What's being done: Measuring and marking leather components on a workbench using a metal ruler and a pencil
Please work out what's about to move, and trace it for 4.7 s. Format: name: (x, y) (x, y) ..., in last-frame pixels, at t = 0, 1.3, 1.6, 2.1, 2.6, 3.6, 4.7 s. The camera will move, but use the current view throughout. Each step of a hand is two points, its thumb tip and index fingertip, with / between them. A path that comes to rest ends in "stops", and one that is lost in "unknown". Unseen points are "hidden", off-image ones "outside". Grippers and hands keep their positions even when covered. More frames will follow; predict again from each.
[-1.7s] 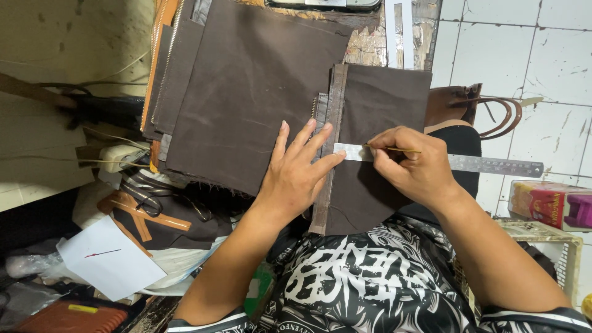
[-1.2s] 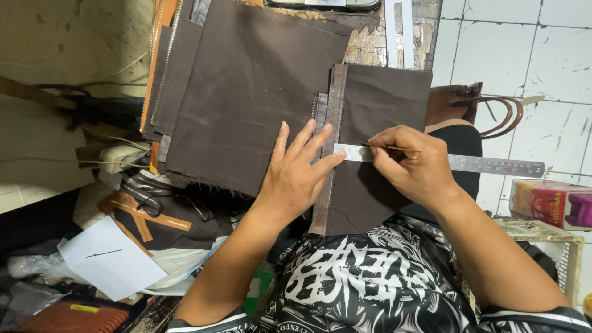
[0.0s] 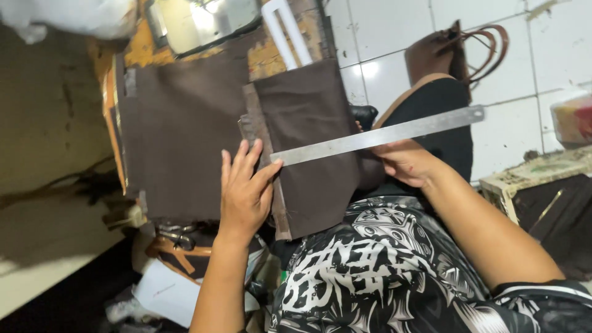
metal ruler: (379, 136) (357, 144) (356, 148) (357, 145) (357, 144) (361, 144) (451, 14)
thin yellow marking pencil: hidden (538, 58) (326, 151) (314, 146) (311, 146) (311, 145) hidden
brown panel with zipper and leather trim: (305, 143) (301, 146) (295, 147) (294, 145) (292, 142) (294, 144) (300, 154)
left hand: (269, 176)/(281, 163) (268, 177)/(277, 166) (267, 180)/(275, 169) (266, 178)/(274, 167) (267, 178)/(274, 167) (266, 177)/(274, 167) (269, 174)/(236, 143)
right hand: (371, 143)/(373, 144) (551, 86)/(548, 45) (302, 161)/(299, 152) (297, 152)/(299, 150) (297, 151)/(296, 148) (296, 149)/(296, 149) (401, 96)/(417, 100)

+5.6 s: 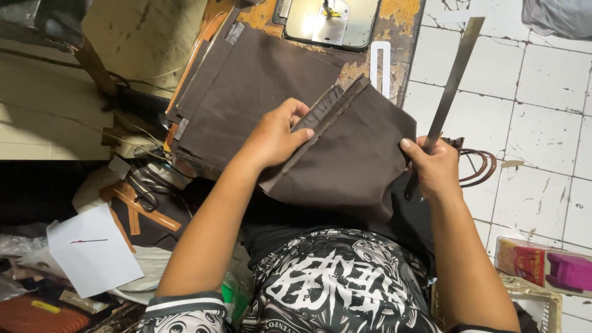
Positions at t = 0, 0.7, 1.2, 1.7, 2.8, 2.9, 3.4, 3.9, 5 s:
metal ruler: (450, 93) (463, 103) (350, 87) (364, 78) (336, 155) stops
thin yellow marking pencil: hidden hidden (393, 115) (416, 113) (416, 143) (419, 147) (427, 146) stops
brown panel with zipper and leather trim: (344, 155) (326, 151) (328, 153) (322, 154) (322, 160) stops
left hand: (309, 136)/(306, 116) (318, 111)/(325, 89) (340, 186)/(327, 140) (307, 162)/(290, 130) (321, 202)/(308, 166) (323, 204)/(308, 167) (325, 206)/(309, 168) stops
right hand: (404, 141)/(412, 146) (422, 151)/(429, 145) (375, 120)/(382, 106) (403, 121)/(409, 108) (398, 144)/(405, 133) (402, 147)/(406, 144) (405, 154)/(405, 156) (404, 150)/(404, 149) (402, 147)/(403, 149)

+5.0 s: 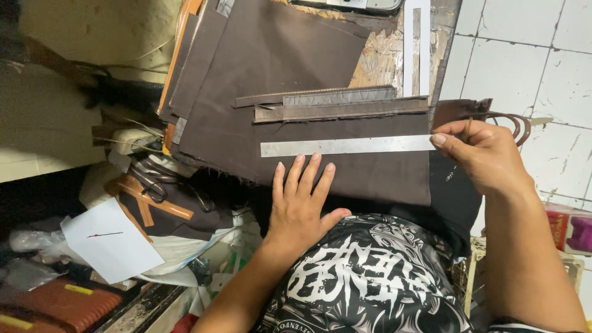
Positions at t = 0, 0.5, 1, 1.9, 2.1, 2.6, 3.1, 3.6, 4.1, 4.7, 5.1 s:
metal ruler: (356, 145) (354, 145) (355, 146) (351, 145) (351, 144) (358, 143) (357, 144) (356, 146) (353, 147) (360, 146) (342, 146)
thin yellow marking pencil: (467, 129) (466, 127) (396, 131) (371, 109) (400, 118) (470, 139) (469, 140) (406, 141) (331, 142) (315, 141) (350, 139)
left hand: (350, 211)/(331, 167) (361, 208)/(332, 153) (364, 214)/(333, 153) (360, 215)/(336, 152) (365, 218)/(336, 152) (362, 221)/(336, 155) (363, 221)/(337, 155) (368, 219)/(340, 151) (359, 219)/(340, 157) (358, 216)/(337, 157) (359, 219)/(342, 156)
right hand: (437, 136)/(437, 137) (435, 136)/(436, 138) (387, 114)/(386, 106) (365, 103)/(362, 92) (428, 107)/(435, 98) (444, 138)/(449, 128) (444, 138)/(449, 129) (527, 109)/(525, 114) (321, 146)/(312, 140) (300, 143)/(296, 140) (333, 145)/(334, 139)

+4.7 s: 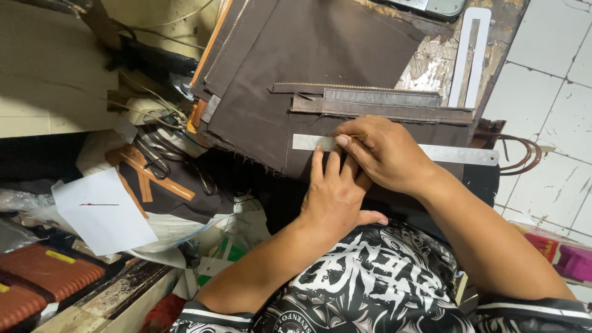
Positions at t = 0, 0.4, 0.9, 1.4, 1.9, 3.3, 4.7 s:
metal ruler: (407, 151) (386, 149) (394, 150) (392, 152) (391, 53) (385, 51) (385, 51)
thin yellow marking pencil: (356, 139) (391, 141) (445, 145) (480, 153) hidden hidden (425, 198)
white slotted template: (470, 58) (470, 58) (470, 58) (470, 58) (470, 58) (565, 71) (381, 145)
left hand: (381, 221)/(372, 159) (381, 223)/(377, 158) (384, 223)/(380, 152) (383, 221)/(371, 165) (385, 217)/(371, 166) (382, 218)/(368, 169) (357, 200)/(341, 151)
right hand: (340, 139)/(336, 135) (372, 146)/(374, 139) (432, 147)/(434, 140) (456, 170)/(476, 154) (467, 69)/(468, 67) outside (416, 186)/(428, 168)

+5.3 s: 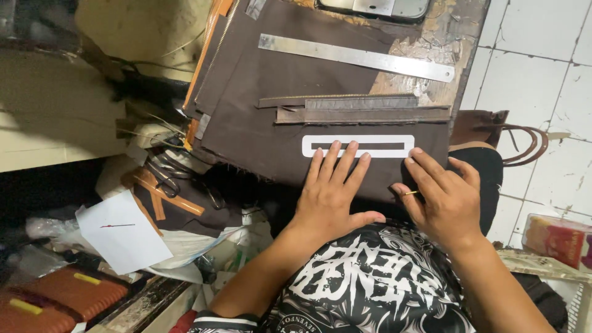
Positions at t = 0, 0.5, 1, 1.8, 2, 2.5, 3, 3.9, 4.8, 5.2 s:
thin yellow marking pencil: (411, 192) (412, 193) (410, 191) (411, 192) (411, 192) (411, 190) (410, 191) (411, 190) (415, 144) hidden
white slotted template: (358, 145) (361, 145) (361, 145) (362, 147) (362, 148) (359, 148) (358, 148) (360, 147) (360, 145) (421, 16)
left hand: (387, 221)/(370, 155) (386, 219)/(371, 155) (388, 218)/(373, 155) (388, 218)/(375, 156) (389, 219)/(374, 157) (385, 218)/(372, 157) (385, 219)/(370, 157) (386, 217)/(373, 157) (384, 223)/(373, 170) (353, 218)/(340, 186)
right hand: (398, 183)/(408, 160) (399, 182)/(410, 162) (400, 181)/(409, 161) (400, 183)/(410, 161) (401, 184)/(408, 161) (398, 183)/(407, 160) (396, 183)/(405, 160) (399, 184)/(409, 161) (405, 148)/(406, 136) (466, 35)/(469, 32)

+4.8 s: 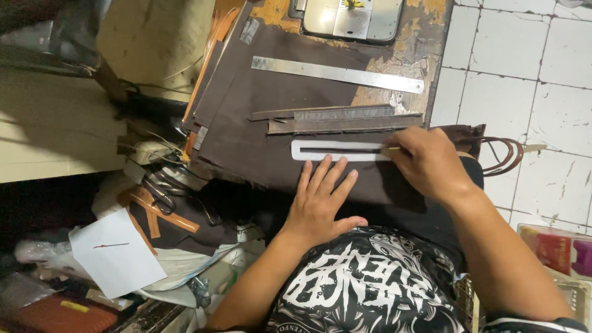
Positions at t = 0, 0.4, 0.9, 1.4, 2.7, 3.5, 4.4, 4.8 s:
thin yellow marking pencil: (394, 148) hidden hidden hidden hidden (384, 155) (386, 84) (384, 81)
brown panel with zipper and leather trim: (348, 162) (348, 162) (350, 161) (351, 178) (145, 254) (168, 220) (141, 238) (141, 238)
white slotted template: (344, 151) (392, 39) stops
left hand: (370, 222)/(357, 172) (340, 216)/(326, 187) (335, 124)/(331, 101) (318, 145)/(316, 137) (134, 263)/(136, 258) (135, 228)/(115, 229) (181, 124)/(186, 98) (211, 113)/(198, 103)
right hand: (385, 153)/(386, 142) (432, 54)/(435, 51) (418, 104)/(423, 98) (419, 103)/(417, 103) (410, 141)/(404, 145) (378, 142)/(378, 139) (378, 88)/(385, 78) (377, 89)/(384, 77)

